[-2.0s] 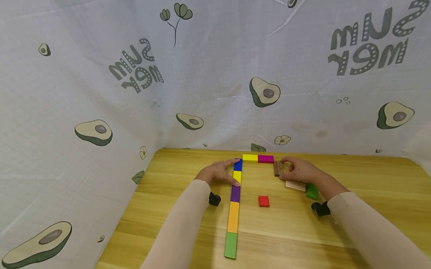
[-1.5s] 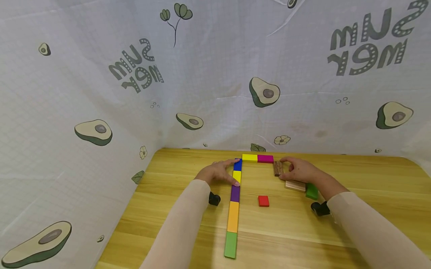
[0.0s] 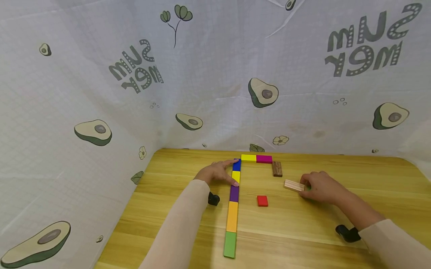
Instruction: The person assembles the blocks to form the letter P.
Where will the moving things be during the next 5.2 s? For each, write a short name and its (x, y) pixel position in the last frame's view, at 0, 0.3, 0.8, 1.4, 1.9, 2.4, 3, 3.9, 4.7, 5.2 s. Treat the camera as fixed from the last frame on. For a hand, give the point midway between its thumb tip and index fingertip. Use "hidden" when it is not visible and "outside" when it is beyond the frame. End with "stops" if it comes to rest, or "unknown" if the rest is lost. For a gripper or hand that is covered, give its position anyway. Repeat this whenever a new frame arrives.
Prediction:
light wooden block: (294, 185) (288, 185) (275, 185) (256, 183) (250, 182) (248, 182) (248, 182) (248, 183) stops
right hand: (310, 192) (303, 192) (290, 191) (269, 187) (263, 185) (261, 185) (265, 187) (264, 186) (263, 189) (268, 198)

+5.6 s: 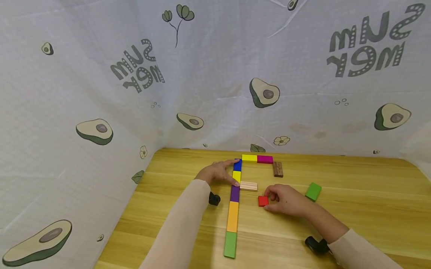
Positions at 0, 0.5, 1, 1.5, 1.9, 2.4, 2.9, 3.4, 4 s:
red square block: (263, 201) (264, 191) (262, 187) stops
green rectangular block: (313, 191) (313, 191) (313, 191) (313, 191) (313, 191) (313, 191) (313, 191) (299, 188) (278, 185)
right hand: (273, 206) (273, 195) (271, 192) (271, 191) (278, 190) (312, 187) (325, 193) (311, 190) (289, 189)

